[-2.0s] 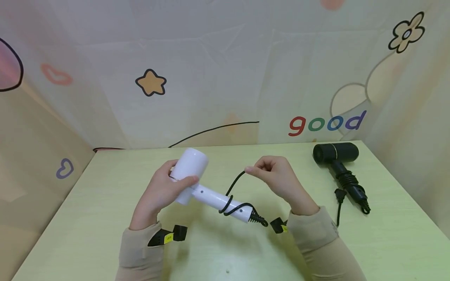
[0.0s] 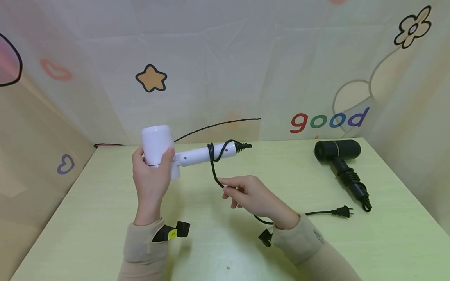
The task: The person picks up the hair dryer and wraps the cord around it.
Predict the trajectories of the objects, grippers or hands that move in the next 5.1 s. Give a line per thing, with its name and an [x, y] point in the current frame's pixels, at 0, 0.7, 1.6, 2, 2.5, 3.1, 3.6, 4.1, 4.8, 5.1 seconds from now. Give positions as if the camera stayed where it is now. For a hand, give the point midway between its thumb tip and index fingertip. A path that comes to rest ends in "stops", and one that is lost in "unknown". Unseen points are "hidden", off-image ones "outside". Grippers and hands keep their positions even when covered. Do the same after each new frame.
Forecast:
white hair dryer with black cord: [179, 157] [172, 155] [176, 154] [182, 158] [192, 166] [198, 179] [202, 183] [204, 185] [204, 183] [204, 181]
left hand: [166, 146] [159, 146] [164, 146] [173, 147] [184, 150] [195, 157] [199, 161] [202, 162] [202, 161] [199, 159]
right hand: [223, 183] [222, 187] [231, 185] [236, 180] [247, 173] [244, 167] [249, 161] [251, 161] [248, 168] [246, 172]

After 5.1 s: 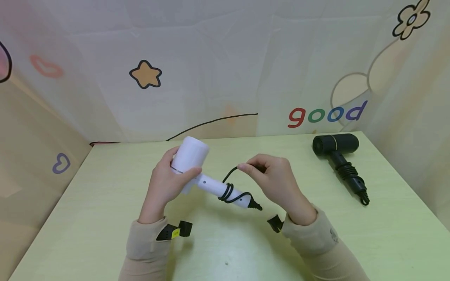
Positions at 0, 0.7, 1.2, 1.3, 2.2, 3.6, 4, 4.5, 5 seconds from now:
white hair dryer with black cord: [200, 178] [195, 166] [182, 158] [181, 158] [177, 155] [198, 172] [203, 183] stops
left hand: [196, 156] [186, 149] [170, 144] [169, 143] [166, 142] [191, 151] [200, 159] stops
right hand: [243, 168] [235, 174] [225, 181] [223, 182] [220, 185] [239, 179] [239, 182] stops

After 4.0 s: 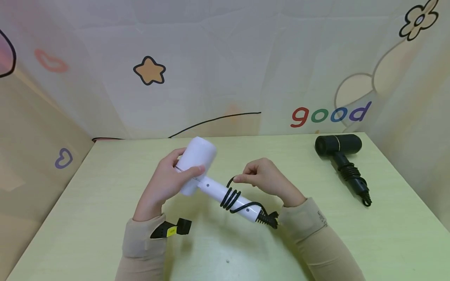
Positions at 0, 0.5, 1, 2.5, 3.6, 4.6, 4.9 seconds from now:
white hair dryer with black cord: [205, 181] [205, 183] [206, 182] [181, 155] [167, 152] [184, 151] [189, 152]
left hand: [203, 157] [202, 158] [201, 158] [170, 146] [156, 145] [171, 143] [177, 143]
right hand: [242, 180] [243, 178] [245, 179] [243, 191] [235, 208] [234, 197] [235, 190]

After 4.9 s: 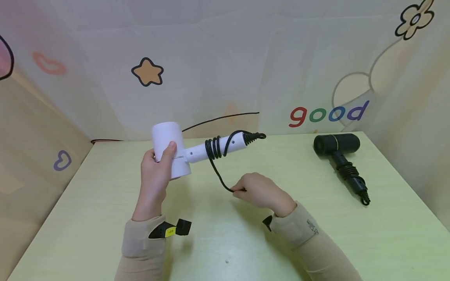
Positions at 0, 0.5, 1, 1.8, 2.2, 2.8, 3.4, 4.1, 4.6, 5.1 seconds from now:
white hair dryer with black cord: [187, 153] [193, 158] [199, 168] [206, 190] [205, 192] [206, 191] [215, 188] [206, 170] [202, 166] [190, 161]
left hand: [175, 144] [183, 146] [191, 151] [204, 167] [204, 170] [205, 169] [210, 165] [197, 153] [191, 152] [177, 149]
right hand: [234, 190] [237, 180] [247, 170] [252, 167] [259, 172] [262, 164] [254, 164] [239, 168] [236, 168] [219, 185]

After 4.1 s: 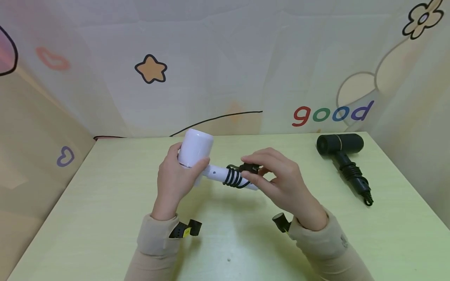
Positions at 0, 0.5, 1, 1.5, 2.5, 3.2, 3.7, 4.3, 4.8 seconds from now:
white hair dryer with black cord: [209, 169] [205, 164] [193, 159] [188, 157] [187, 156] [200, 161] [207, 169] [229, 184] [274, 171]
left hand: [200, 151] [194, 150] [180, 147] [174, 146] [175, 146] [190, 150] [200, 154] [226, 162] [270, 154]
right hand: [243, 167] [239, 167] [222, 183] [212, 191] [216, 191] [226, 174] [235, 172] [250, 177] [287, 175]

